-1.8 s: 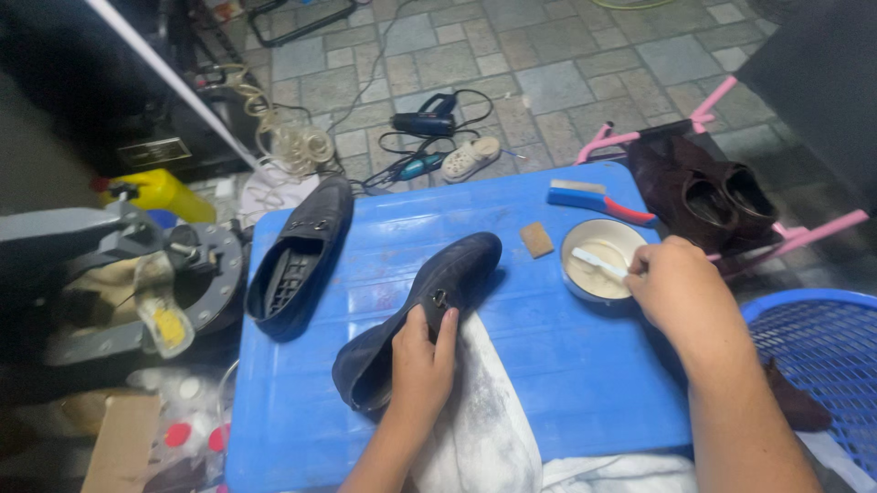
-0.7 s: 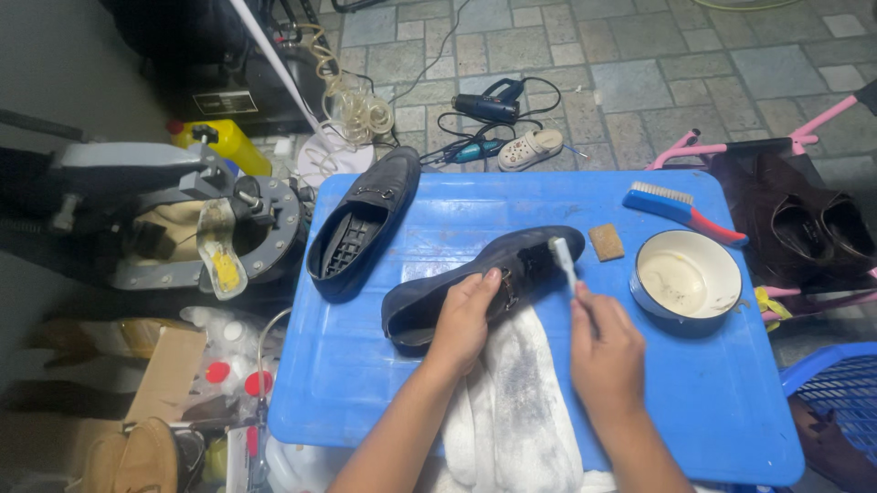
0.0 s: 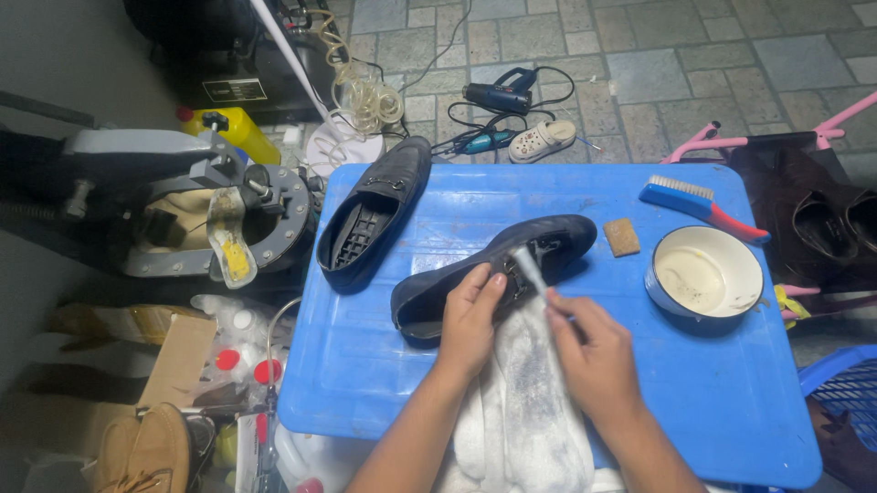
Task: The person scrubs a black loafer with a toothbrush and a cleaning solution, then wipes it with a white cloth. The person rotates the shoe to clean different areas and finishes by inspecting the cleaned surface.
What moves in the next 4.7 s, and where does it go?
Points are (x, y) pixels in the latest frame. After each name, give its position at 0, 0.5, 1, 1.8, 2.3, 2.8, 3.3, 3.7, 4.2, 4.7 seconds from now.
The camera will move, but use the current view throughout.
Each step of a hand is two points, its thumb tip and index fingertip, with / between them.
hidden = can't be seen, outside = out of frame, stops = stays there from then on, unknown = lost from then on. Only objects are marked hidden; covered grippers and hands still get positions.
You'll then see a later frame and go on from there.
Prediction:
white toothbrush: (537, 281) (580, 258) (547, 270) (564, 263) (508, 281) (499, 280) (519, 280) (555, 261) (525, 280) (585, 252)
left hand: (502, 275)/(517, 263) (504, 292)/(517, 283) (478, 276)/(497, 262) (471, 253)/(491, 259) (482, 265)/(501, 261) (491, 307)/(513, 266) (507, 330)/(499, 262) (516, 338)/(509, 265) (510, 338)/(511, 272) (501, 325)/(497, 259)
right hand: (554, 314)/(554, 299) (592, 289)/(593, 276) (561, 306)/(559, 288) (573, 287)/(575, 278) (521, 310)/(521, 293) (516, 307)/(514, 289) (539, 312)/(535, 291) (575, 296)/(572, 279) (550, 312)/(544, 292) (597, 284)/(600, 266)

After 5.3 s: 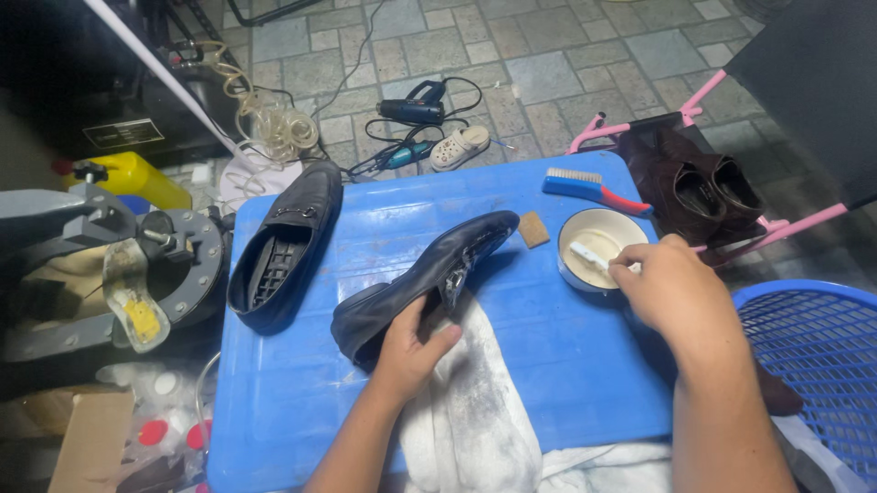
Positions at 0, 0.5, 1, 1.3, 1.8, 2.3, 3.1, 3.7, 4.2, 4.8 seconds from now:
black leather loafer: (422, 279) (419, 273) (419, 277) (424, 279) (418, 278) (415, 281) (412, 302) (414, 294) (428, 303) (433, 296)
white toothbrush: (599, 263) (531, 247) (502, 235) (505, 235) (497, 242) (500, 245) (460, 270) (464, 264) (473, 282) (616, 238)
left hand: (458, 330)/(442, 277) (448, 325)/(444, 268) (457, 332)/(446, 272) (467, 336)/(445, 272) (464, 337)/(445, 273) (445, 335)/(440, 278) (474, 350)/(445, 275) (398, 348)/(391, 308) (393, 342)/(402, 304) (387, 326)/(397, 299)
right hand: (620, 269)/(621, 262) (547, 278)/(547, 256) (508, 268)/(508, 255) (509, 269)/(508, 252) (507, 271)/(510, 259) (506, 274)/(510, 258) (482, 299)/(478, 279) (483, 292)/(479, 277) (497, 312)/(492, 293) (640, 255)/(634, 246)

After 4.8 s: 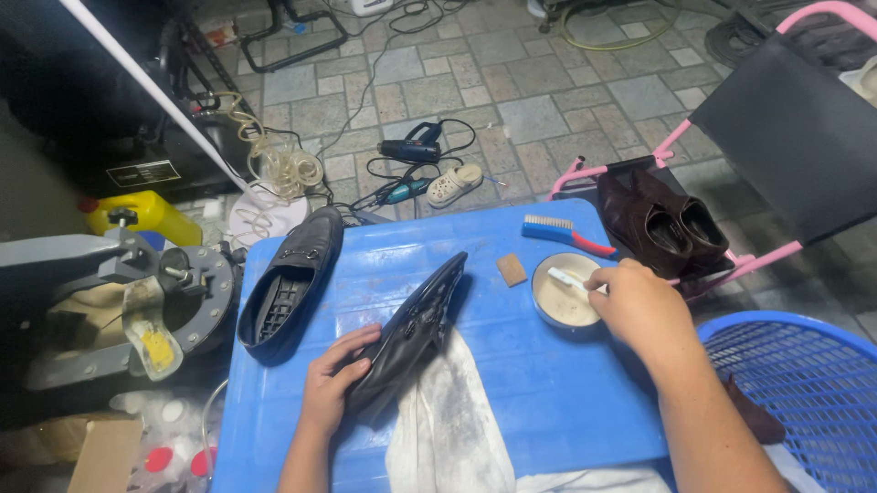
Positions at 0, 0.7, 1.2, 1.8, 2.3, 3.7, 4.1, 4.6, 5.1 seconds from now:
white toothbrush: (575, 282) (573, 300) (569, 300) (444, 316) (407, 363) (456, 278) (431, 306) (457, 273) (468, 269)
left hand: (366, 365)/(376, 339) (365, 373)/(373, 349) (365, 360)/(375, 339) (350, 368)/(360, 344) (362, 362)/(369, 339) (346, 356)/(360, 335) stops
right hand: (596, 299)/(592, 290) (598, 317)/(593, 305) (588, 313)/(586, 298) (470, 350)/(463, 328) (437, 385)/(427, 364) (465, 309)/(466, 296) (451, 325)/(450, 310) (462, 304)/(462, 294) (474, 294)/(477, 284)

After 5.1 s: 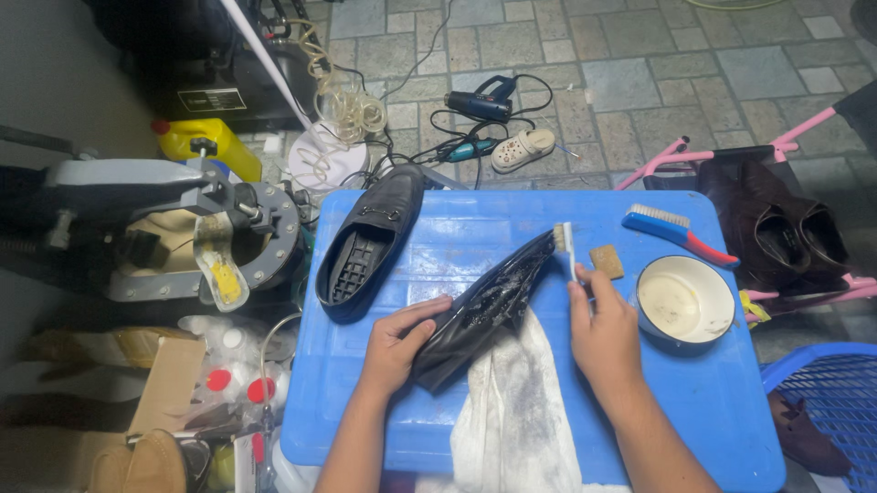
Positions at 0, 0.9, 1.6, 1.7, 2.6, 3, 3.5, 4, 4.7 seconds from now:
black leather loafer: (484, 310) (488, 307) (501, 288) (497, 286) (489, 281) (488, 280) (499, 280) stops
white toothbrush: (570, 257) (678, 302) (565, 274) (543, 289) (546, 291) (549, 284) (505, 311) (530, 277) (502, 310)
left hand: (433, 324)/(447, 305) (439, 326)/(442, 294) (459, 304)/(474, 286) (457, 302)/(472, 284) (445, 296)/(466, 288) (446, 294)/(465, 283) (459, 306)/(464, 277) stops
right hand: (573, 286)/(577, 274) (700, 324)/(703, 308) (578, 301)/(579, 283) (560, 316)/(558, 296) (557, 319)/(557, 304) (558, 313)/(560, 299) (527, 347)/(520, 327) (553, 309)/(546, 293) (525, 334)/(522, 317)

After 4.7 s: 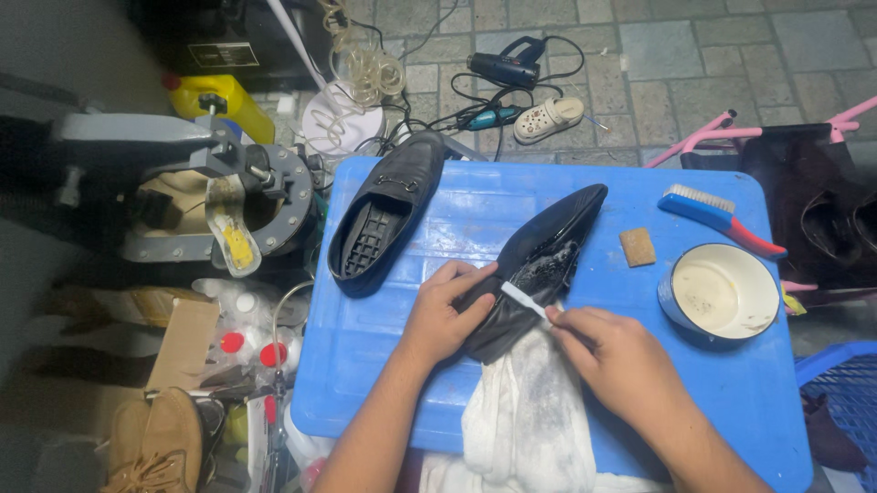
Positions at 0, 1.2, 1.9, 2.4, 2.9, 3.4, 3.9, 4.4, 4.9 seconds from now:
black leather loafer: (534, 270) (523, 264) (522, 266) (523, 267) (520, 267) (516, 262) (524, 263) (517, 261) (525, 256)
white toothbrush: (530, 304) (524, 321) (718, 295) (633, 287) (564, 269) (535, 297) (532, 307) (533, 318) (534, 300)
left hand: (489, 300)/(496, 265) (476, 285)/(488, 264) (479, 289)/(488, 265) (477, 288)/(487, 267) (473, 286)/(487, 265) (473, 286)/(483, 261) (486, 294)/(493, 265) (479, 291)/(487, 264) (476, 289)/(481, 266)
right hand: (555, 332)/(553, 313) (548, 351)/(543, 336) (738, 321)/(740, 310) (654, 328)/(658, 298) (579, 311)/(578, 292) (551, 341)/(548, 321) (555, 349)/(549, 327) (570, 347)/(562, 322) (580, 314)/(557, 291)

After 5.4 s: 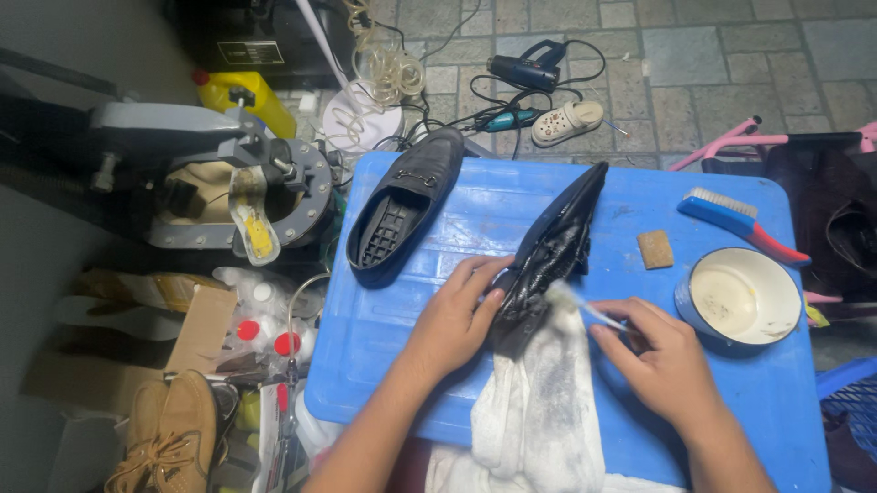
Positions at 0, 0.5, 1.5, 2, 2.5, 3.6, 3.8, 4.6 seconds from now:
black leather loafer: (548, 257) (563, 232) (535, 290) (502, 304) (491, 306) (507, 327) stops
white toothbrush: (589, 310) (711, 292) (783, 292) (674, 290) (655, 306) (571, 333) (605, 310) (623, 298)
left hand: (499, 298)/(512, 261) (550, 297)/(566, 295) (501, 308)/(517, 257) (528, 314)/(524, 288) (613, 325)/(592, 299) (583, 266)/(581, 274) (578, 265)/(578, 277) (571, 276)/(585, 282)
right hand: (594, 335)/(592, 316) (713, 335)/(723, 305) (789, 324)/(803, 306) (689, 332)/(691, 309) (668, 349)/(668, 329) (602, 362)/(602, 346) (616, 349)/(615, 336) (631, 330)/(631, 318)

